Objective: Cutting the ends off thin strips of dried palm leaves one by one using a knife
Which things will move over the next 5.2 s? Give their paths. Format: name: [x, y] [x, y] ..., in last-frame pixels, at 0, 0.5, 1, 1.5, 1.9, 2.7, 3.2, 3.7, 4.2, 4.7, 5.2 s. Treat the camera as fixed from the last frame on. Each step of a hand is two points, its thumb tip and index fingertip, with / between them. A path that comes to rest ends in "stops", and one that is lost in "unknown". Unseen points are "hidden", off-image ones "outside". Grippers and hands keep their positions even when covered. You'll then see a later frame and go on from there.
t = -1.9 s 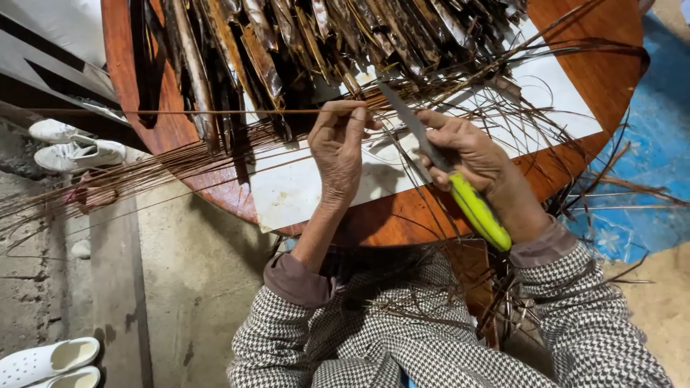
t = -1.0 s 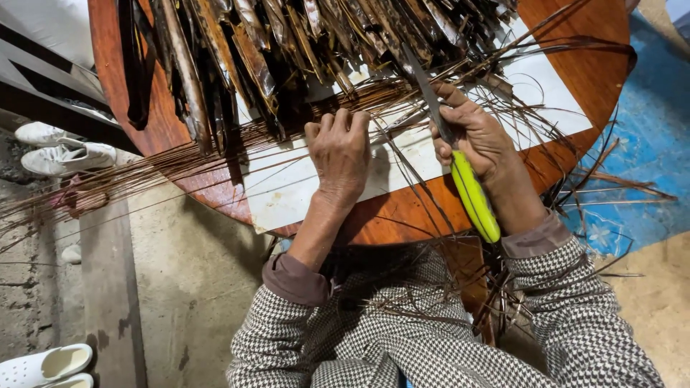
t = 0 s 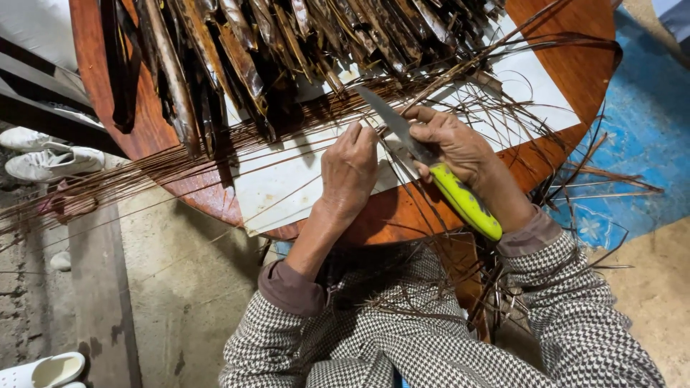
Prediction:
knife with lime-green handle: [434, 167] [454, 147] [449, 145] [452, 145] [427, 188] [452, 149] [441, 150] [440, 144] [431, 157] [427, 140] [433, 142]
thin brown palm strip: [367, 131] [363, 146] [356, 152] [355, 152] [365, 149] [363, 163] [355, 158] [375, 127] [363, 121] [357, 121] [358, 122]
left hand: [367, 138]/[371, 147] [361, 159]/[364, 168] [359, 168]/[358, 173] [348, 168]/[359, 173] [369, 156]/[370, 158] [361, 165]/[365, 167] [361, 163]/[361, 163] [377, 125]/[377, 122] [369, 125]/[369, 124] [366, 128]/[366, 128] [366, 132]/[366, 133]
right hand: [412, 130]/[402, 114] [440, 108]/[437, 98] [437, 103]/[430, 88] [441, 100]/[432, 76] [400, 147]/[382, 128] [433, 107]/[428, 97] [423, 107]/[419, 95] [419, 110]/[410, 86] [405, 129]/[387, 112] [405, 106]/[396, 70] [412, 111]/[400, 86]

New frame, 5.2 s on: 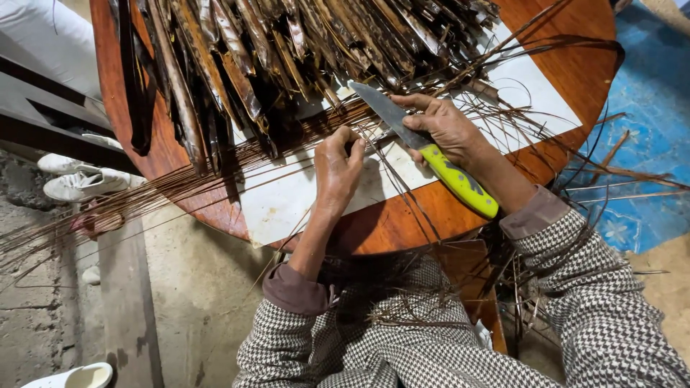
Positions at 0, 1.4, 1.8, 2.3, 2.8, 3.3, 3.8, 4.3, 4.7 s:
thin brown palm strip: [354, 135] [348, 131] [335, 128] [343, 126] [349, 131] stops
left hand: [362, 144]/[363, 145] [352, 139]/[354, 138] [335, 130]/[338, 128] [350, 134]/[350, 133] [355, 137]/[355, 139] stops
right hand: [405, 121]/[392, 98] [408, 118]/[392, 83] [404, 127]/[390, 107] [403, 129]/[388, 90] [406, 119]/[393, 83] [404, 122]/[387, 93] [405, 119]/[391, 90] [400, 122]/[390, 93] [401, 118]/[391, 97]

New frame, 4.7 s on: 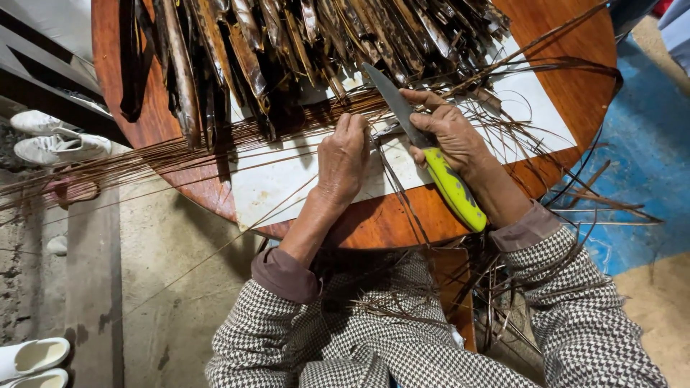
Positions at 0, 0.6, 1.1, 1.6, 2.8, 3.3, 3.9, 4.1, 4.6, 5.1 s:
knife with lime-green handle: [430, 151] [431, 154] [439, 144] [424, 163] [430, 152] [423, 166] [420, 165] [427, 157] [446, 131] [429, 155]
right hand: [410, 116]/[402, 94] [406, 120]/[393, 89] [423, 107]/[416, 84] [399, 133]/[385, 105] [409, 116]/[403, 97] [402, 136]/[385, 113] [398, 138]/[385, 116] [406, 126]/[396, 105] [436, 101]/[429, 85] [406, 123]/[396, 106]

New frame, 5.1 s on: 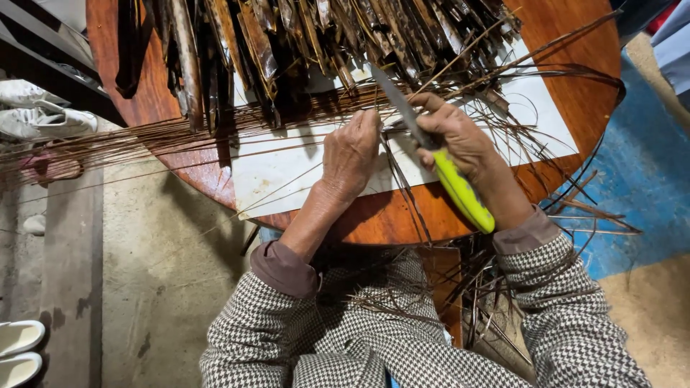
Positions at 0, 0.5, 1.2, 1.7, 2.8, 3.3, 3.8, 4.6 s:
knife with lime-green handle: [438, 153] [434, 161] [425, 155] [447, 125] [460, 116] [450, 119] [450, 123] [435, 128]
left hand: [376, 128]/[374, 131] [372, 127]/[374, 130] [367, 130]/[372, 126] [373, 118]/[368, 127] [358, 128]/[370, 118] [238, 160]/[252, 157] [288, 154]/[316, 127] [356, 115]/[360, 104]
right hand: [417, 119]/[408, 101] [411, 124]/[398, 106] [402, 120]/[391, 105] [437, 88]/[435, 80] [460, 87]/[458, 70] [455, 87]/[451, 78] [452, 89]/[449, 80] [424, 92]/[424, 85]

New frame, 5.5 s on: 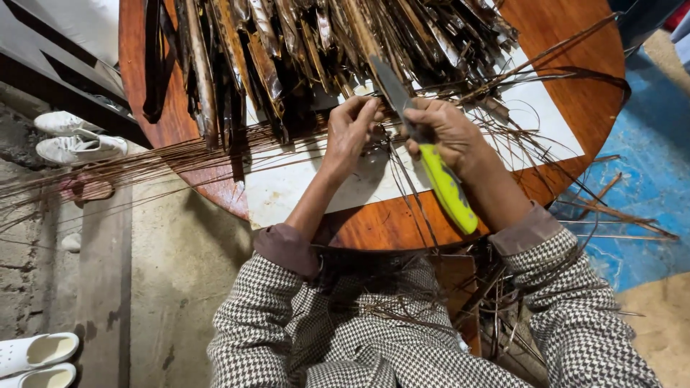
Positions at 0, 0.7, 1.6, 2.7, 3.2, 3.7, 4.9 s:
knife with lime-green handle: [426, 147] [429, 161] [432, 186] [436, 189] [426, 168] [443, 160] [434, 166]
long dried palm leaf: [365, 41] [354, 50] [426, 55] [431, 56] [452, 59] [438, 72] [407, 103]
left hand: [374, 102]/[380, 103] [381, 118]/[373, 116] [362, 112]/[365, 102] [366, 118]/[367, 115] [379, 122]/[380, 119] [355, 137]/[357, 133] [371, 130]/[373, 124]
right hand: [405, 112]/[404, 110] [413, 126]/[415, 114] [415, 153]/[408, 135] [419, 156]/[404, 119] [410, 132]/[404, 104] [427, 124]/[423, 91] [418, 128]/[416, 107]

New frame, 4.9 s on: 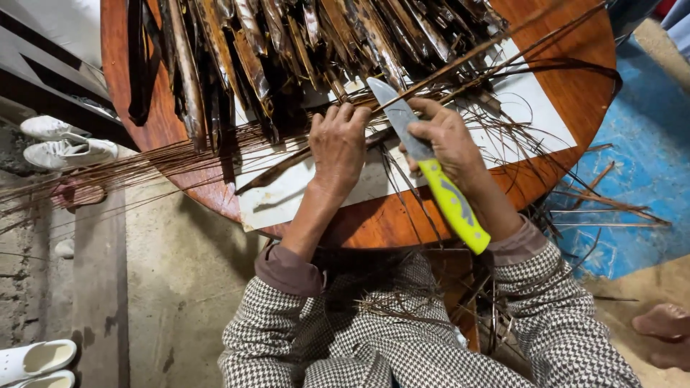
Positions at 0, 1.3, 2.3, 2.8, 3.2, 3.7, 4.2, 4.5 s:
knife with lime-green handle: [427, 163] [435, 165] [439, 161] [446, 158] [456, 149] [446, 155] [444, 158] [451, 153]
long dried palm leaf: [399, 98] [360, 134] [342, 146] [323, 164] [304, 183] [306, 183] [331, 174] [332, 173]
left hand: [363, 126]/[365, 121] [370, 130]/[372, 129] [375, 140]/[369, 137] [365, 142]/[365, 139] [366, 141]/[362, 142] [365, 139]/[366, 140] [377, 138]/[375, 139] [381, 140]/[377, 139]
right hand: [411, 125]/[408, 102] [418, 127]/[416, 103] [430, 121]/[428, 104] [439, 122]/[436, 105] [449, 110]/[444, 92] [438, 118]/[435, 102] [434, 120]/[432, 105] [444, 116]/[443, 99]

